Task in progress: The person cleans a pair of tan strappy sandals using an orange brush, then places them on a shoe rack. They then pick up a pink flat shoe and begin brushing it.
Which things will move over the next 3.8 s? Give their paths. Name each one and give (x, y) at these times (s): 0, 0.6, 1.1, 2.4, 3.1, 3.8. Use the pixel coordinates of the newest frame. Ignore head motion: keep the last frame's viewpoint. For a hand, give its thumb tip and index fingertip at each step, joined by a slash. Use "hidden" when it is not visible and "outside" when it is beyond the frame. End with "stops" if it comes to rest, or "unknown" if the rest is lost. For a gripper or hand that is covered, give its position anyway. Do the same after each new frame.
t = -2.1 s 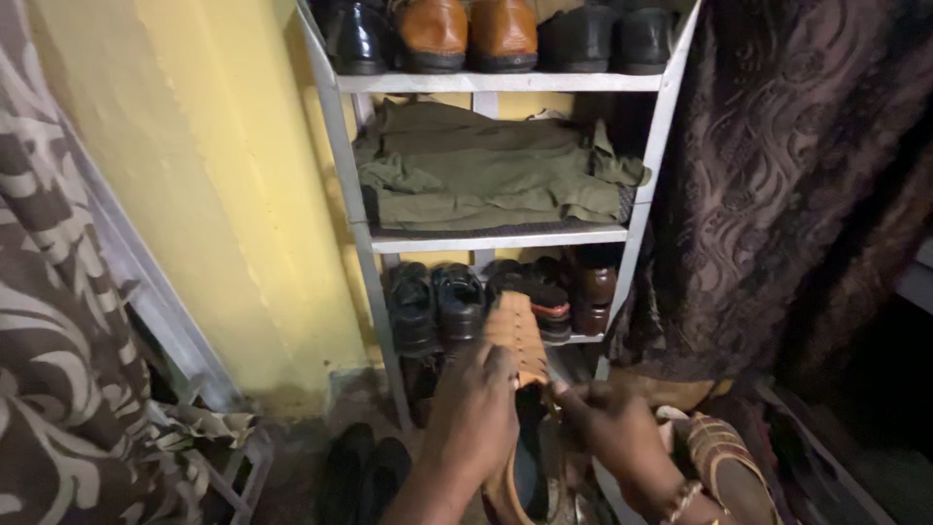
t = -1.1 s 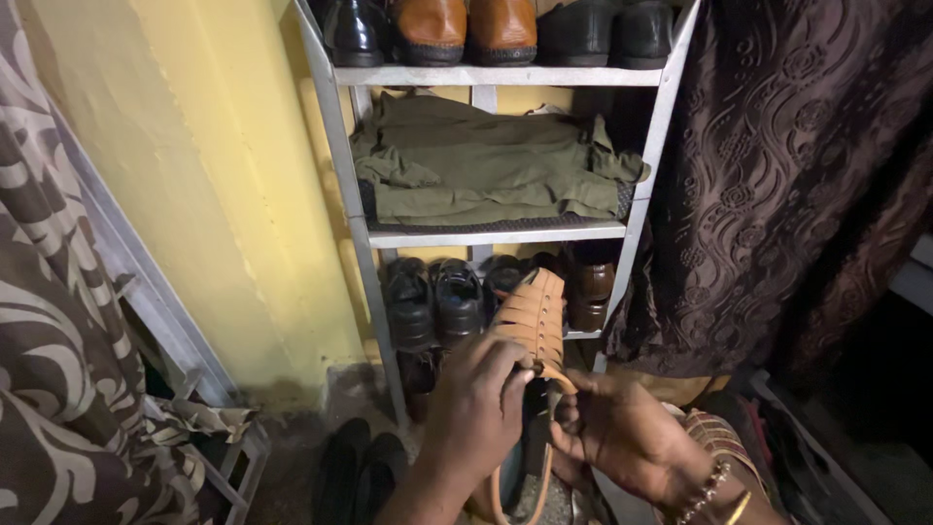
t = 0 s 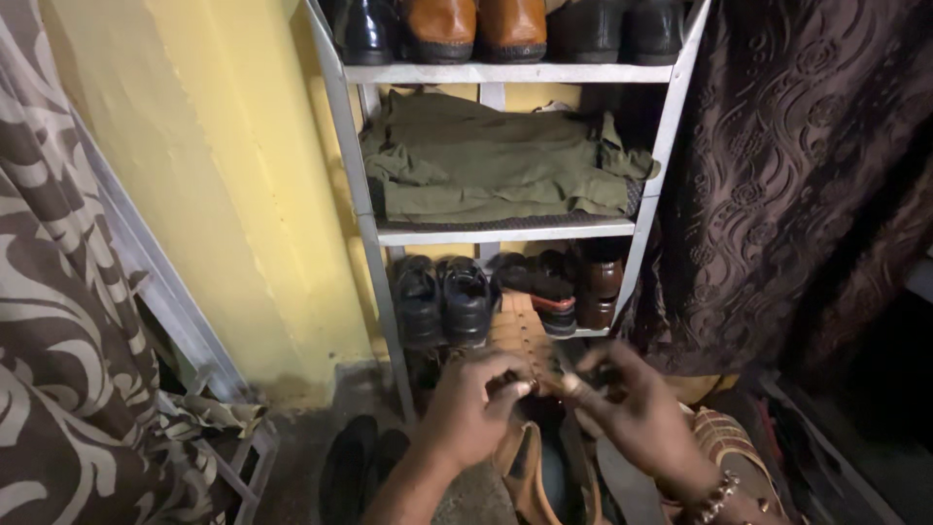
tan strappy sandal: (534, 411) (535, 437) (526, 414) (555, 447) (547, 422) (533, 423)
left hand: (528, 387)/(528, 371) (537, 391)/(537, 374) (537, 394)/(538, 387) (541, 364)/(541, 363) (571, 395)/(553, 368) (549, 381)/(542, 385)
right hand: (569, 391)/(577, 378) (553, 406)/(557, 386) (540, 404)/(538, 380) (561, 386)/(565, 375) (574, 380)/(570, 364) (559, 384)/(556, 381)

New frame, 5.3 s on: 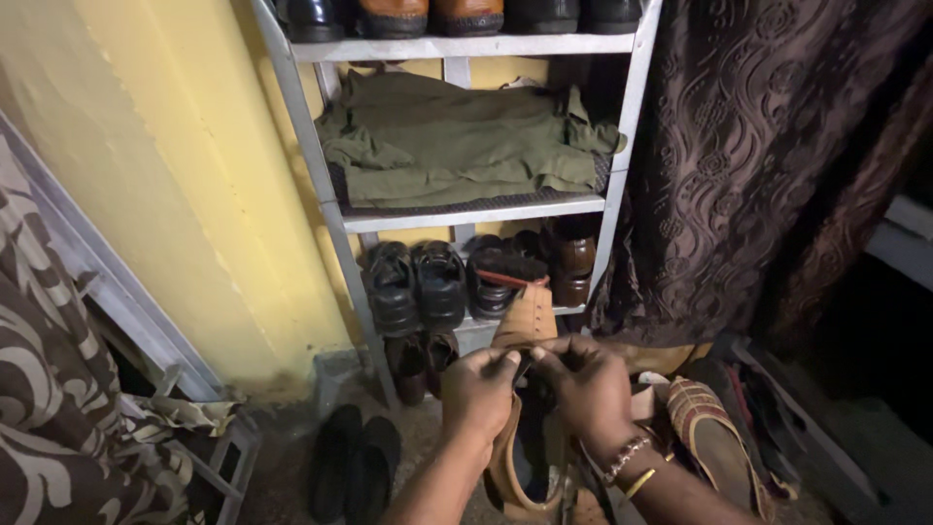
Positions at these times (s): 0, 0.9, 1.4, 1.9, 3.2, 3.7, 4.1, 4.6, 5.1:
tan strappy sandal: (526, 394) (525, 395) (532, 405) (526, 402) (560, 367) (550, 327) (499, 328) (534, 330) (475, 333)
orange shoe brush: (510, 270) (510, 270) (510, 270) (510, 270) (510, 270) (510, 270) (510, 270) (620, 307) (598, 305)
left hand: (515, 355)/(516, 362) (500, 351)/(496, 349) (518, 366)/(525, 356) (525, 377)/(525, 371) (593, 421)/(573, 419) (510, 361)/(531, 348) (457, 334)/(483, 322) (531, 363)/(519, 336) (484, 349)/(479, 349)
right hand: (535, 351)/(538, 350) (527, 373)/(524, 360) (533, 373)/(542, 362) (545, 379)/(533, 358) (576, 352)/(579, 345) (543, 356)/(541, 342) (596, 335)/(608, 324) (604, 317)/(644, 301) (629, 296)/(628, 294)

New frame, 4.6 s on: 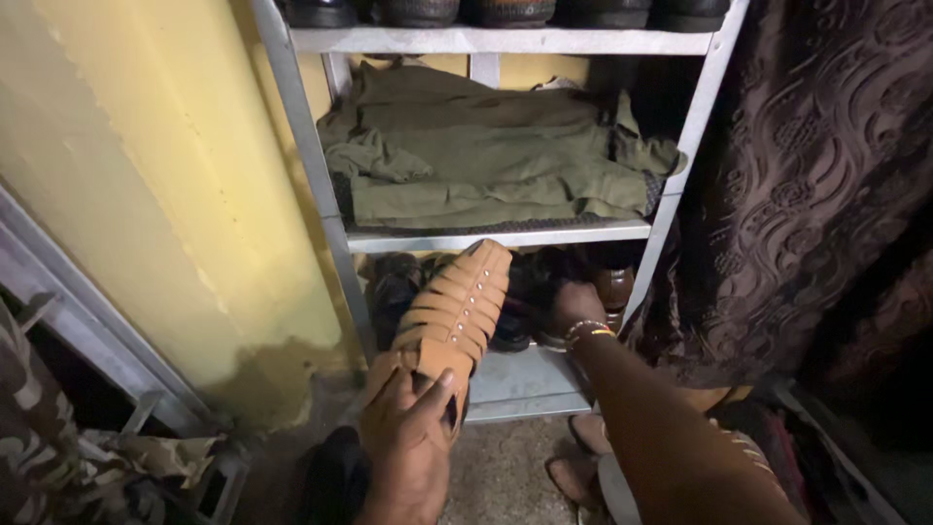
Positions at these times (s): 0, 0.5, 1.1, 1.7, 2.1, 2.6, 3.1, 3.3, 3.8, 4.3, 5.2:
tan strappy sandal: (442, 343) (387, 350) (370, 377) (371, 367) (411, 333) (397, 363) (395, 358) (396, 352) (415, 355) (417, 356) (417, 381)
orange shoe brush: (539, 299) (515, 302) (429, 346) (393, 343) (372, 380) (450, 298) (455, 306) (493, 286) (431, 328) (461, 314) (489, 296)
left hand: (440, 377)/(429, 350) (396, 367)/(394, 365) (430, 419)/(405, 373) (430, 425)/(402, 377) (441, 422)/(427, 392) (420, 402)/(425, 364) (405, 404)/(409, 359) (404, 399)/(408, 356) (434, 403)/(399, 364) (430, 413)/(396, 365) (438, 412)/(421, 364)
right hand: (523, 312)/(559, 292) (539, 292)/(539, 290) (437, 369)/(438, 315) (414, 381)/(414, 324) (423, 383)/(405, 353) (454, 333)/(443, 294) (470, 355)/(472, 298) (493, 334)/(503, 286) (469, 369)/(455, 324) (478, 357)/(477, 309) (498, 355)/(504, 310)

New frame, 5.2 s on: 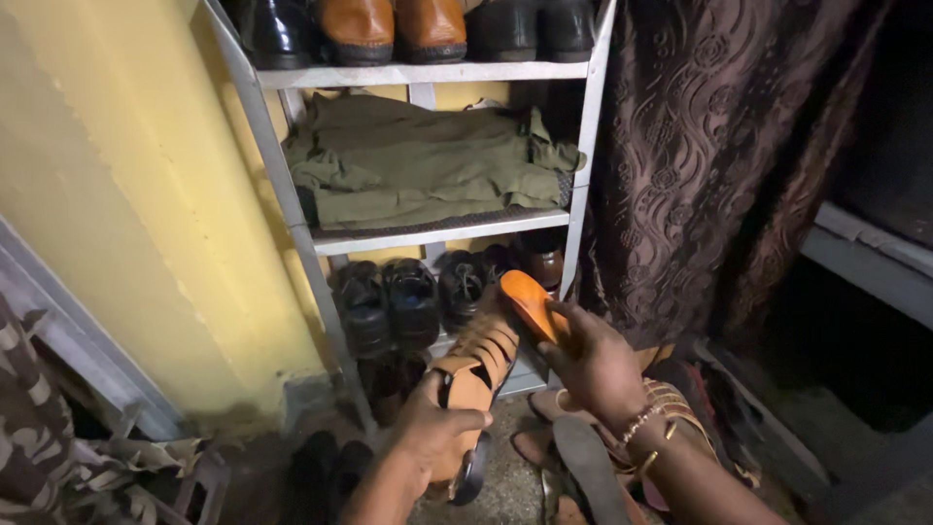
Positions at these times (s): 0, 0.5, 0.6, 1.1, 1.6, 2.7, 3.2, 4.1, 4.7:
tan strappy sandal: (466, 386) (462, 382) (454, 373) (450, 365) (468, 362) (443, 378) (400, 343) (404, 364) (454, 413)
orange shoe brush: (536, 311) (479, 359) (523, 311) (545, 303) (571, 306) (517, 336) (503, 338) (521, 348) (509, 336)
left hand: (485, 417)/(469, 370) (471, 416)/(450, 369) (469, 427)/(447, 365) (455, 409)/(466, 372) (474, 416)/(448, 361) (496, 390)/(487, 372) (489, 395)/(485, 382) (471, 385)/(469, 373) (435, 341)/(468, 364)
right hand: (546, 366)/(553, 324) (517, 391)/(506, 341) (534, 357)/(542, 312) (552, 320)/(559, 290) (589, 309)/(574, 310) (529, 374)/(540, 322) (516, 371)/(524, 321) (538, 383)/(532, 329) (520, 373)/(512, 324)

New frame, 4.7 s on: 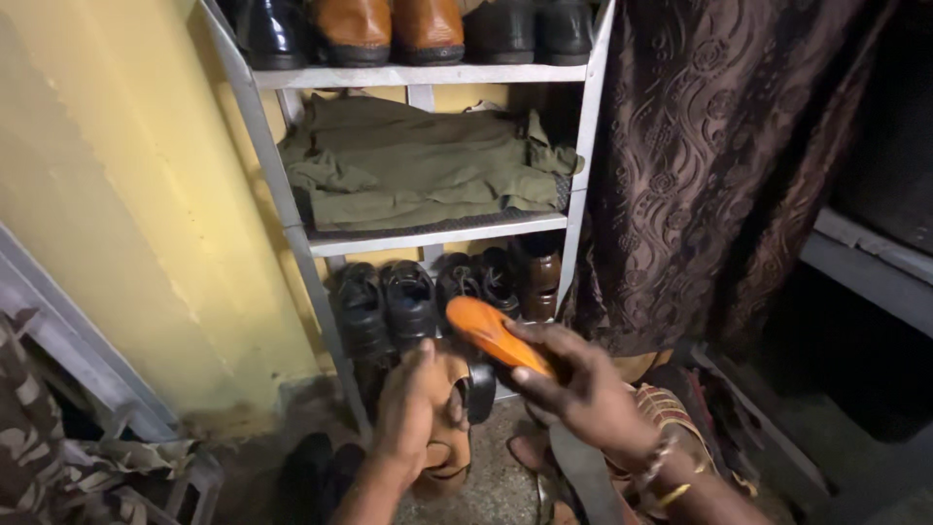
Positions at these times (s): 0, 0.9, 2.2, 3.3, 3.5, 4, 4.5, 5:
tan strappy sandal: (445, 416) (438, 436) (431, 421) (384, 387) (382, 369) (404, 372) (408, 370) (464, 439)
orange shoe brush: (499, 338) (462, 346) (471, 360) (472, 351) (511, 317) (460, 359) (575, 359) (491, 389)
left hand: (425, 344)/(459, 366) (379, 347)/(397, 344) (353, 339)/(397, 318) (469, 389)/(468, 374) (464, 403)/(464, 392) (504, 418)/(514, 376) (461, 383)/(454, 384) (416, 350)/(452, 348)
right hand: (509, 375)/(502, 326) (492, 394)/(489, 330) (502, 409)/(486, 347) (490, 379)/(490, 327) (514, 358)/(520, 315) (483, 396)/(467, 343) (583, 382)/(579, 330) (507, 426)/(496, 360)

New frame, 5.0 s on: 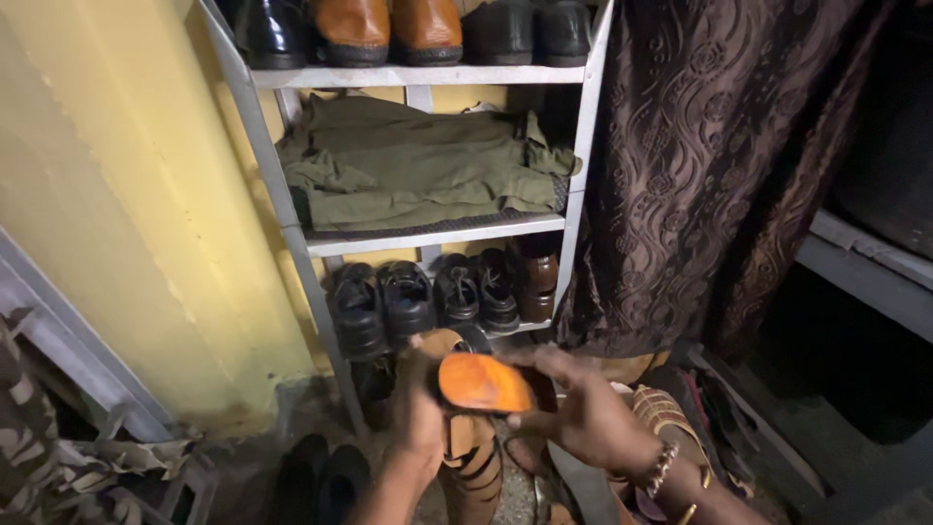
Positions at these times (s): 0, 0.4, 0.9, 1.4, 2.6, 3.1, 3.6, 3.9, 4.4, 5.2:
tan strappy sandal: (464, 435) (455, 428) (464, 430) (459, 436) (453, 445) (461, 430) (450, 441) (448, 444) (446, 441) (390, 421)
orange shoe brush: (491, 385) (494, 365) (505, 345) (485, 370) (465, 367) (508, 336) (473, 403) (467, 401) (491, 345) (467, 361)
left hand: (417, 345)/(453, 344) (400, 340)/(462, 336) (404, 339)/(460, 339) (399, 338)/(464, 341) (439, 355)/(463, 360) (394, 337)/(446, 322) (369, 335)/(444, 330) (375, 334)/(444, 333) (384, 340)/(458, 343) (477, 393)/(469, 374)
right hand: (507, 422)/(497, 356) (513, 409)/(504, 343) (513, 388)/(518, 327) (510, 406)/(506, 342) (490, 410)/(494, 343) (507, 379)/(525, 323) (505, 436)/(481, 376) (501, 426)/(481, 372) (504, 387)/(505, 325) (488, 398)/(488, 330)

